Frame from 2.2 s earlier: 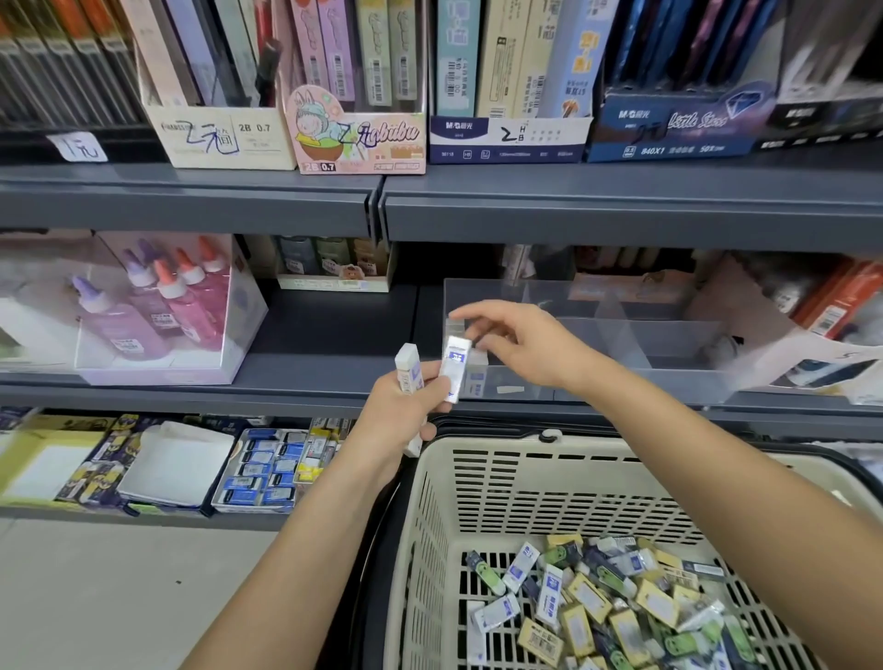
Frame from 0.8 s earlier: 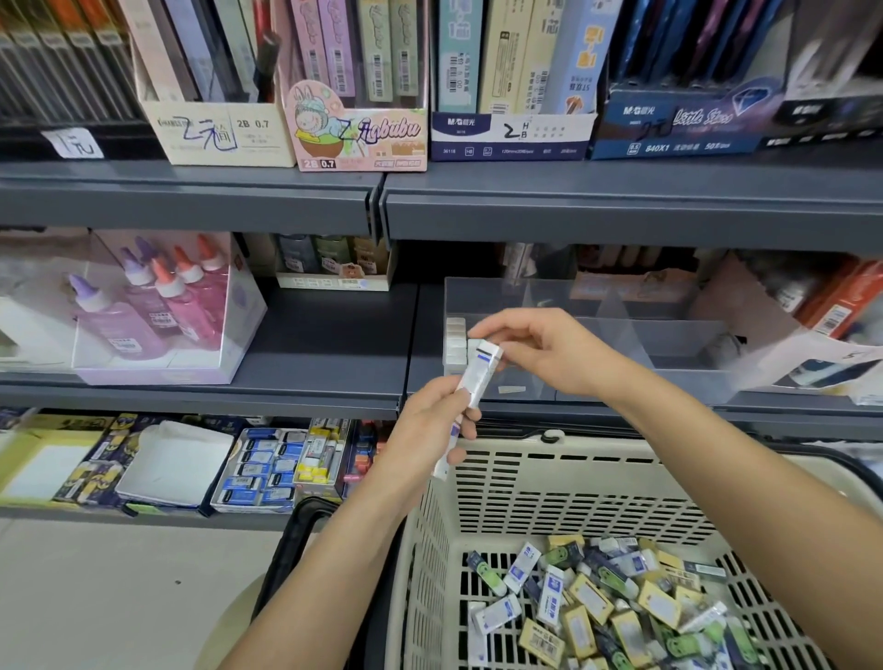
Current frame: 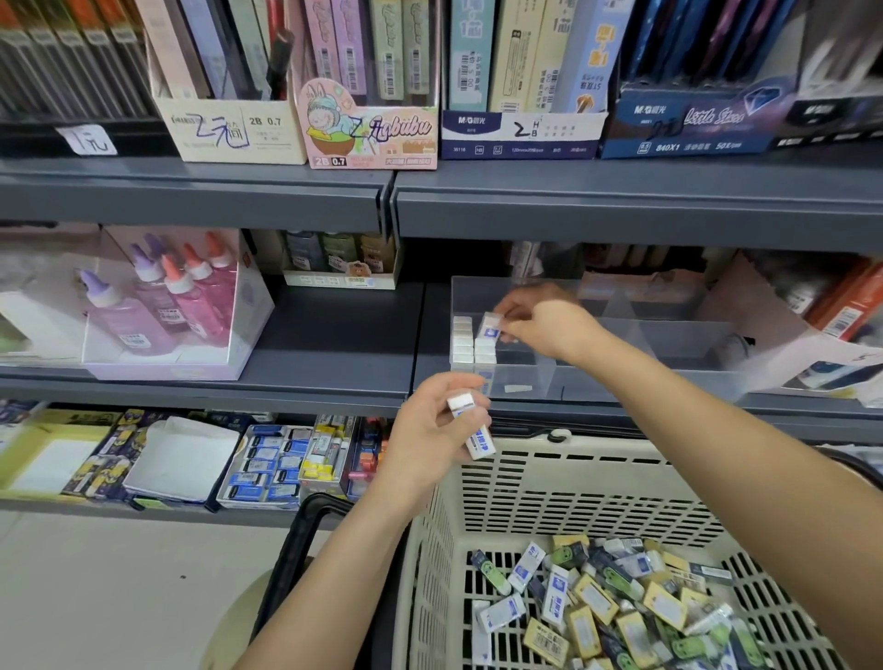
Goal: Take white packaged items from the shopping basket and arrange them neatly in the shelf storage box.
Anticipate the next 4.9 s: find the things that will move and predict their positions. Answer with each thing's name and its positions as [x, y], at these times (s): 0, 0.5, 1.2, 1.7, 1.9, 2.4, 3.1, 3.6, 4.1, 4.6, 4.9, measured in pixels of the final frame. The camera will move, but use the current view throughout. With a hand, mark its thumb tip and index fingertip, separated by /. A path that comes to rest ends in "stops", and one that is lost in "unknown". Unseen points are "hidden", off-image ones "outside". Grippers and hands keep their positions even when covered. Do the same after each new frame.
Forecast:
white eraser with blue label: [472, 426] [478, 417] [503, 303] [483, 332] [484, 330] hidden hidden hidden hidden hidden hidden
white eraser with blue label: [527, 566] [527, 566] [527, 566] [527, 566] [527, 566] [527, 566] [539, 557] [542, 551] [557, 557] [551, 549] [558, 562]
white eraser with blue label: [642, 564] [642, 564] [642, 564] [642, 564] [642, 564] [642, 564] [642, 564] [644, 578] [646, 567] [617, 550] [606, 554]
left hand: [483, 413]/[486, 382] [492, 405]/[466, 356] [474, 371]/[445, 333] [471, 374]/[467, 338] [470, 374]/[459, 337] [574, 465]/[569, 443] [550, 567]/[532, 544] [535, 556]/[540, 559] [550, 549]/[552, 539] [567, 534]/[566, 540] [580, 541]/[597, 541]
right hand: [502, 323]/[494, 318] [487, 338]/[487, 350] [516, 288]/[516, 290] [495, 319]/[483, 328] [499, 320]/[487, 323] [627, 457]/[613, 456] [618, 594]/[611, 547] [638, 563]/[622, 544] [640, 554]/[651, 576] [614, 562]/[608, 558] [602, 561]/[595, 555]

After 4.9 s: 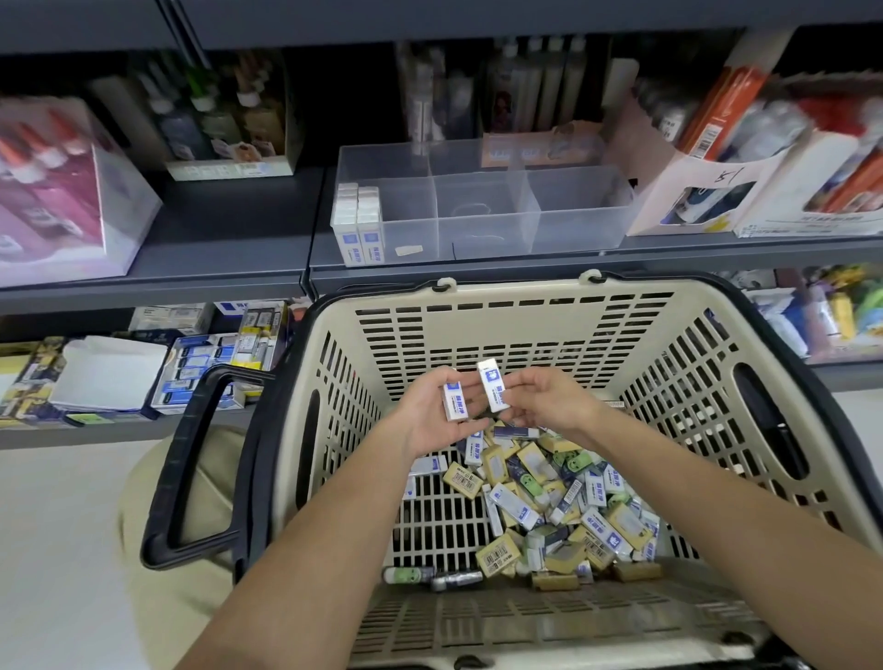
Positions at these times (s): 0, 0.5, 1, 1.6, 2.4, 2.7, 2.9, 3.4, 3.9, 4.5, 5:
white eraser with blue label: [454, 401] [417, 419] [446, 430] [447, 431] [445, 391] [389, 370] [393, 377] [428, 411] [426, 412] [388, 352] [399, 367]
white eraser with blue label: [493, 385] [428, 412] [458, 425] [463, 430] [463, 391] [409, 370] [411, 376] [446, 422] [441, 411] [406, 352] [416, 369]
white eraser with blue label: [475, 448] [476, 438] [466, 412] [456, 406] hidden hidden hidden hidden hidden hidden hidden
white eraser with blue label: hidden hidden hidden [536, 416] [480, 389] [425, 359] [428, 367] hidden hidden hidden hidden
white eraser with blue label: [428, 466] [428, 466] [428, 466] [428, 466] [428, 466] [424, 466] [430, 463] [465, 411] [463, 410] [432, 343] [439, 359]
white eraser with blue label: [410, 488] [410, 488] [410, 488] [410, 488] [410, 488] [410, 488] [410, 488] [410, 488] [410, 488] [408, 474] [411, 521]
left hand: [476, 383]/[495, 384] [430, 393]/[444, 393] [469, 417]/[479, 413] [483, 414]/[480, 417] [487, 385]/[479, 386] [440, 361]/[434, 360] [441, 370]/[434, 370] [474, 397]/[475, 406] [454, 368]/[472, 393] [440, 345]/[430, 345] [446, 362]/[436, 357]
right hand: [499, 399]/[492, 395] [468, 446]/[471, 415] [459, 445]/[452, 386] [547, 430]/[553, 411] [501, 378]/[494, 388] [432, 469]/[435, 454] [439, 460]/[440, 455] [470, 383]/[468, 395] [463, 381]/[461, 387] [402, 491]/[400, 452] [419, 492]/[412, 461]

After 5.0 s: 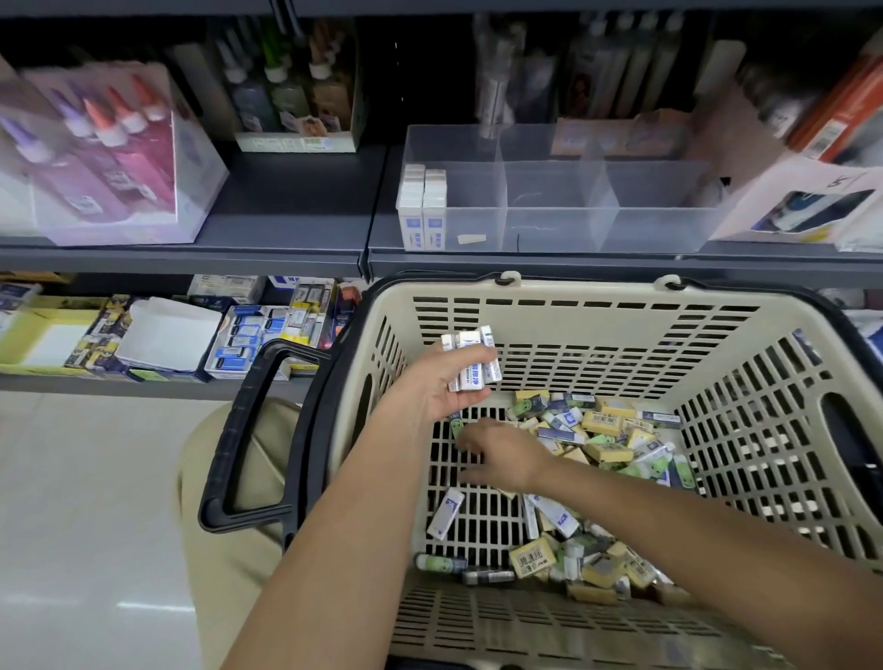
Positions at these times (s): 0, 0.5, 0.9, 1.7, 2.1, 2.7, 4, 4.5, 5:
white eraser with blue label: [451, 359] [459, 367] [441, 296] [401, 247] [404, 246] [396, 244] [383, 240] stops
white eraser with blue label: [470, 363] [477, 371] [463, 304] hidden hidden hidden hidden hidden hidden
white eraser with blue label: hidden hidden hidden hidden hidden [429, 253] [450, 241] [468, 154] [467, 174]
white eraser with blue label: [490, 354] [496, 364] [487, 293] [444, 242] [446, 245] [458, 242] hidden [448, 213] [448, 213]
white eraser with blue label: [446, 512] [493, 430] [533, 325] [442, 149] [435, 175] [429, 160] stops
left hand: [500, 358]/[489, 352] [507, 370]/[493, 357] [499, 301]/[490, 288] [455, 246]/[440, 228] [458, 244]/[443, 226] [450, 241]/[450, 234] [440, 232]/[438, 224] [436, 228]/[432, 221] [433, 228]/[430, 224]
right hand: [456, 485]/[450, 453] [503, 434]/[495, 418] [551, 316]/[545, 313] [451, 138]/[446, 133] [452, 161]/[442, 165] [452, 205]/[439, 207] [445, 203]/[437, 209] [481, 129]/[476, 129] [466, 148]/[461, 152]

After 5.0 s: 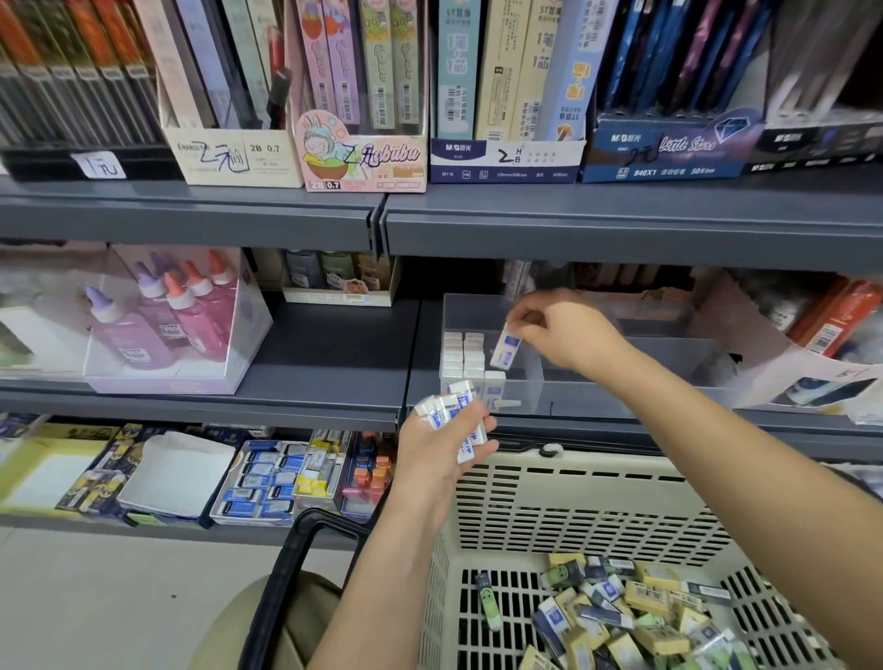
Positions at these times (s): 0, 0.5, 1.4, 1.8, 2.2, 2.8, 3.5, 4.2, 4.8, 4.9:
white eraser with blue label: [428, 412] [431, 411] [441, 402] [447, 412] [444, 414] [447, 392] [510, 335] [493, 347] hidden hidden
white eraser with blue label: hidden hidden [466, 416] [477, 412] [505, 364] [494, 357] hidden hidden hidden hidden
white eraser with blue label: [465, 403] [478, 400] [494, 362] hidden hidden hidden hidden hidden hidden hidden
white eraser with blue label: [506, 348] [495, 368] hidden hidden hidden hidden hidden hidden hidden hidden
left hand: [480, 404]/[475, 397] [483, 418]/[474, 388] [465, 399]/[469, 392] [476, 399]/[480, 392] [453, 394]/[458, 390] [452, 397]/[451, 371] [470, 365]/[457, 336] [475, 388]/[436, 353] [517, 424]/[515, 405] [554, 462]/[558, 449]
right hand: [506, 327]/[501, 329] [492, 341]/[491, 356] [498, 349]/[487, 353] [477, 376]/[477, 383] [510, 339]/[515, 343] [503, 342]/[495, 347] [524, 311]/[516, 312] [509, 334]/[496, 343] [565, 395]/[552, 391] [595, 451]/[583, 451]

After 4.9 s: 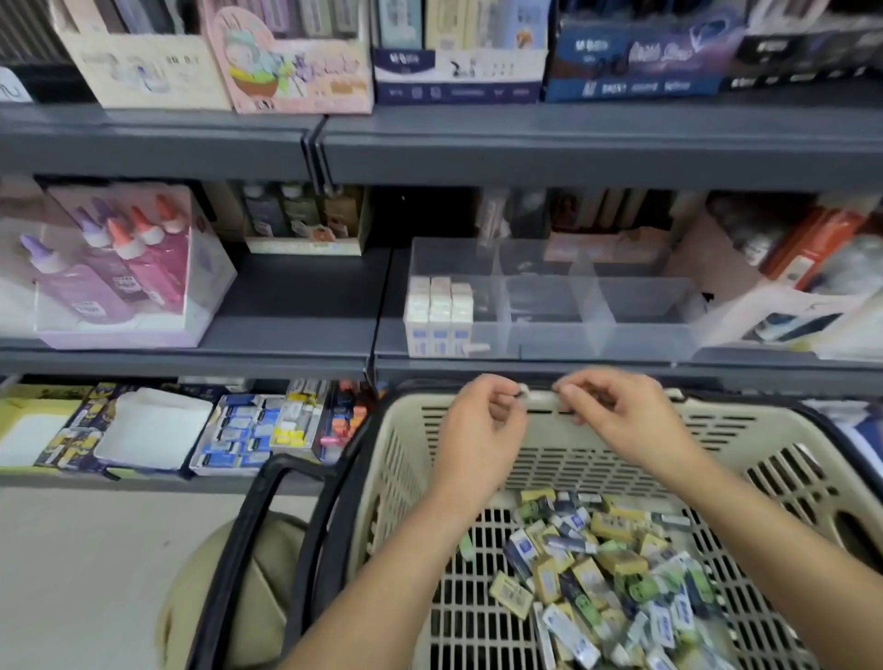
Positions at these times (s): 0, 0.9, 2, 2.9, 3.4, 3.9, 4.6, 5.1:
white eraser with blue label: [524, 546] [524, 561] [544, 566] [504, 524] [497, 528] [506, 526] [496, 543] [492, 543]
white eraser with blue label: hidden [580, 527] [567, 550] [511, 519] [505, 524] [516, 525] [504, 539] [500, 539]
white eraser with blue label: hidden hidden hidden [569, 529] [565, 527] [544, 533] [514, 536] [510, 538]
white eraser with blue label: [570, 635] [570, 635] [570, 635] [570, 635] [570, 635] [570, 635] [541, 667] [577, 589]
left hand: [518, 403]/[523, 390] [533, 572]/[514, 547] [567, 535]/[564, 537] [520, 500]/[526, 509] [514, 506]/[519, 513] [532, 508]/[536, 516] [529, 540]/[521, 532] [528, 538]/[515, 527]
right hand: [559, 390]/[547, 392] [582, 550]/[595, 559] [575, 547]/[573, 526] [580, 530]/[582, 531] [549, 535]/[590, 521] [549, 526]/[550, 522] [529, 659]/[536, 628] [560, 560]/[573, 568]

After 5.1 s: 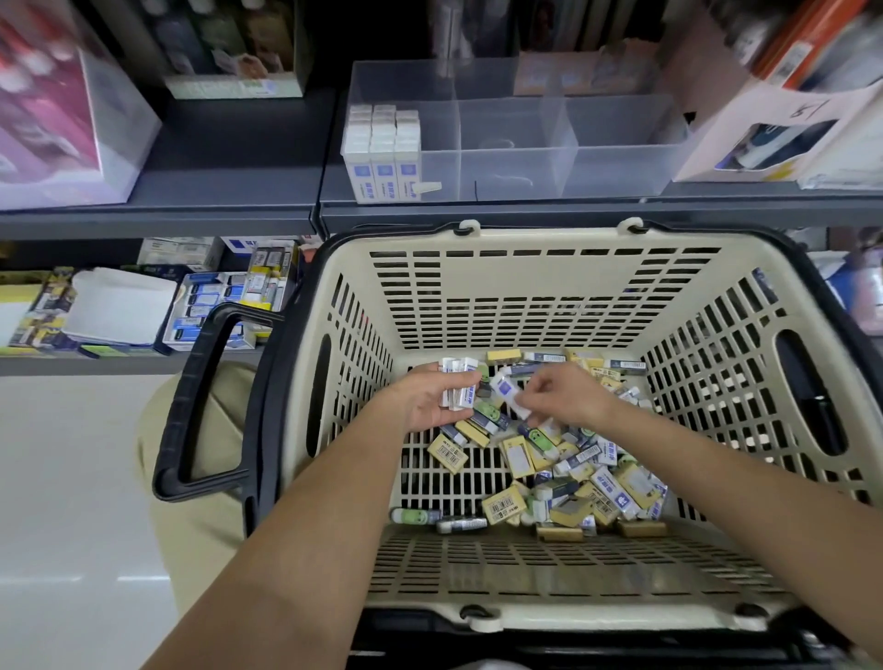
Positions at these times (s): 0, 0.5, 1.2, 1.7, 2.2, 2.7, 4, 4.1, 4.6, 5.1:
white eraser with blue label: [450, 384] [462, 367] [466, 279] [376, 152] [351, 162] [355, 163] [341, 165] [342, 166] [368, 169] [366, 145]
white eraser with blue label: [461, 384] [474, 366] [480, 281] [394, 150] [367, 158] [371, 157] [369, 166] [370, 166] [402, 169] [433, 122]
white eraser with blue label: [470, 383] [484, 365] [495, 281] [412, 161] [387, 166] [388, 168] [429, 151] [426, 163] [422, 161] [417, 159]
white eraser with blue label: [510, 395] [500, 364] [514, 291] [459, 137] [413, 83] [408, 114] [394, 96] stops
left hand: [486, 380]/[476, 375] [498, 359]/[499, 359] [513, 270]/[511, 260] [427, 155]/[415, 138] [399, 159]/[383, 140] [401, 161]/[386, 142] [373, 152]/[374, 145] [373, 151]/[375, 145] [398, 166]/[407, 149] [380, 152]/[380, 131]
right hand: [515, 397]/[526, 402] [505, 375]/[504, 379] [514, 278]/[509, 259] [472, 132]/[463, 104] [429, 67]/[408, 54] [420, 97]/[405, 99] [430, 128]/[431, 132] [431, 135]/[424, 145] [409, 122]/[399, 129] [442, 84]/[437, 89]

